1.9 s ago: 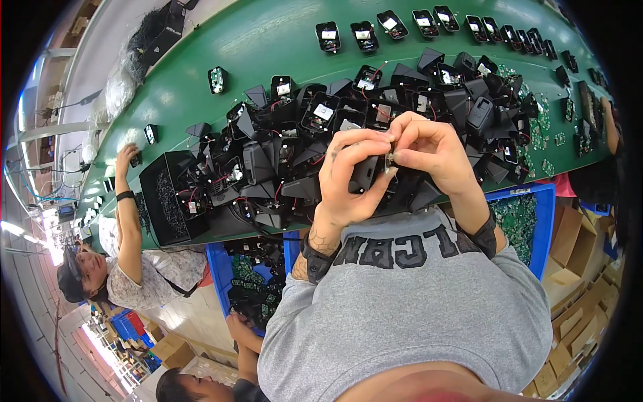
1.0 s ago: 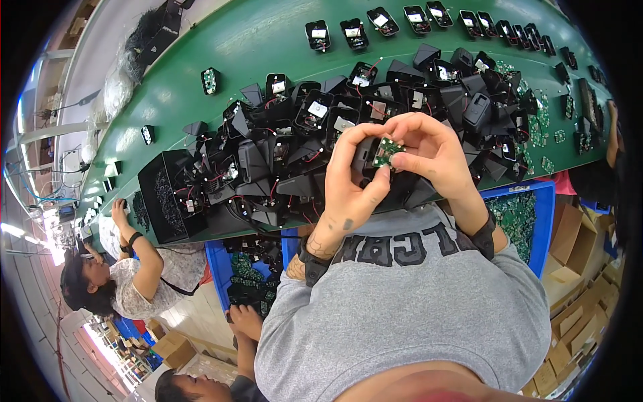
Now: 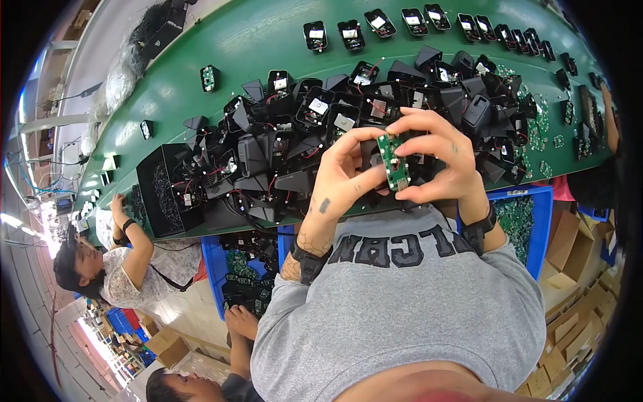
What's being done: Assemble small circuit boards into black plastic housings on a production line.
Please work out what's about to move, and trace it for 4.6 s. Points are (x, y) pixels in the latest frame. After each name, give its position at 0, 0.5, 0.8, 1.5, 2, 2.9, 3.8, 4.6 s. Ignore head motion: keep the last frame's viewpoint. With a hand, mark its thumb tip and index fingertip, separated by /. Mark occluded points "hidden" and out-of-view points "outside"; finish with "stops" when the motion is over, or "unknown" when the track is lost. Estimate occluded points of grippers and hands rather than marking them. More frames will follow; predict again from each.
black plastic housing: (376, 161) (382, 153) (382, 144) (392, 158) (397, 157) (252, 48) (236, 59) (236, 59)
green circuit board: (394, 163) (395, 154) (390, 145) (392, 158) (397, 159) (254, 46) (235, 58) (235, 58)
black plastic housing: (315, 36) (315, 36) (315, 36) (315, 36) (315, 36) (315, 36) (280, 47) (336, 127)
left hand: (387, 169)/(383, 129) (392, 159)/(387, 119) (373, 164)/(374, 108) (397, 171)/(382, 110) (397, 171)/(382, 110) (257, 54)/(245, 51) (295, 51)/(286, 39) (327, 139)/(320, 95)
right hand: (400, 191)/(405, 148) (397, 183)/(399, 146) (395, 177)/(393, 141) (400, 162)/(395, 113) (404, 161)/(386, 109) (568, 171)/(567, 159) (548, 129)/(552, 123) (512, 165)/(511, 113)

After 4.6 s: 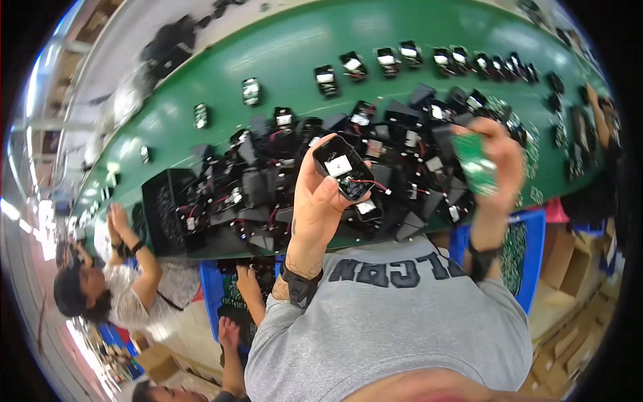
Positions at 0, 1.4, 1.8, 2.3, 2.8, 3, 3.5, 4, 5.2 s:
black plastic housing: (343, 168) (375, 164) (373, 166) (391, 172) (383, 182) (387, 186) (371, 183) (370, 191) (376, 199)
green circuit board: (475, 164) (418, 178) (413, 185) (407, 188) (403, 190) (409, 193) (399, 179) stops
left hand: (333, 174)/(330, 132) (377, 187)/(354, 139) (377, 185)/(354, 139) (387, 192)/(377, 148) (390, 192)/(392, 159) (391, 191)/(394, 164) (396, 196)/(384, 155) (395, 198)/(382, 162) (394, 194)/(392, 176)
right hand: (500, 200)/(501, 153) (417, 215)/(437, 157) (407, 221)/(431, 174) (409, 214)/(411, 179) (412, 193)/(406, 188) (415, 191)/(413, 186) (420, 179)/(424, 167) (411, 181)/(417, 174) (404, 184)/(413, 180)

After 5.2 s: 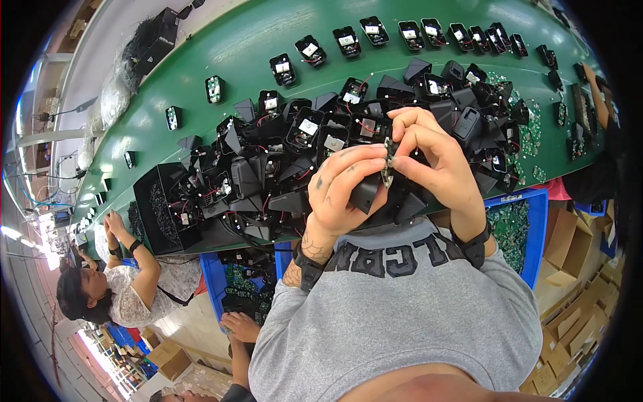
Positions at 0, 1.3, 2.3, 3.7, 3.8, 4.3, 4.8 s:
black plastic housing: (366, 189) (382, 178) (380, 166) (219, 76) (222, 89) (231, 87) (231, 87)
green circuit board: (388, 163) (398, 171) (381, 166) (219, 75) (222, 88) (231, 86) (231, 86)
black plastic housing: (282, 70) (282, 70) (282, 70) (282, 70) (282, 70) (282, 70) (306, 50)
left hand: (385, 178)/(381, 161) (392, 192)/(386, 149) (386, 177)/(368, 124) (227, 78)/(218, 66) (228, 88)/(221, 78) (240, 71)/(231, 60) (227, 66)/(230, 55)
right hand: (395, 167)/(405, 162) (408, 196)/(399, 160) (403, 193)/(388, 162) (572, 167)/(570, 154) (577, 186)/(576, 173) (544, 182)/(549, 177) (539, 165)/(547, 163)

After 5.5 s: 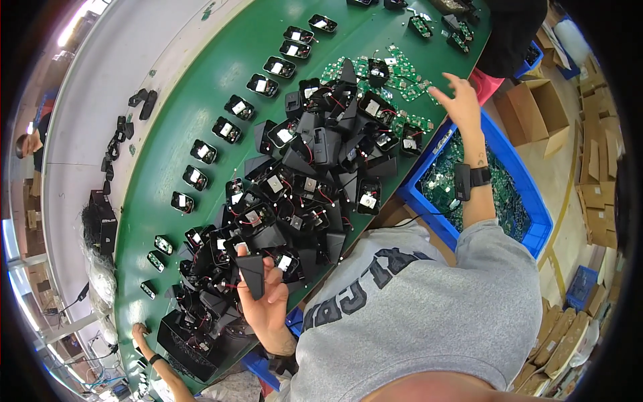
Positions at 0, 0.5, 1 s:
black plastic housing: (251, 274) (286, 231) (284, 226)
green circuit board: (442, 90) (443, 89) (346, 175)
left hand: (240, 277)/(239, 249) (274, 240)/(266, 206) (287, 238)/(266, 206)
right hand: (435, 90)/(446, 76) (437, 93)/(453, 84) (369, 205)/(340, 139)

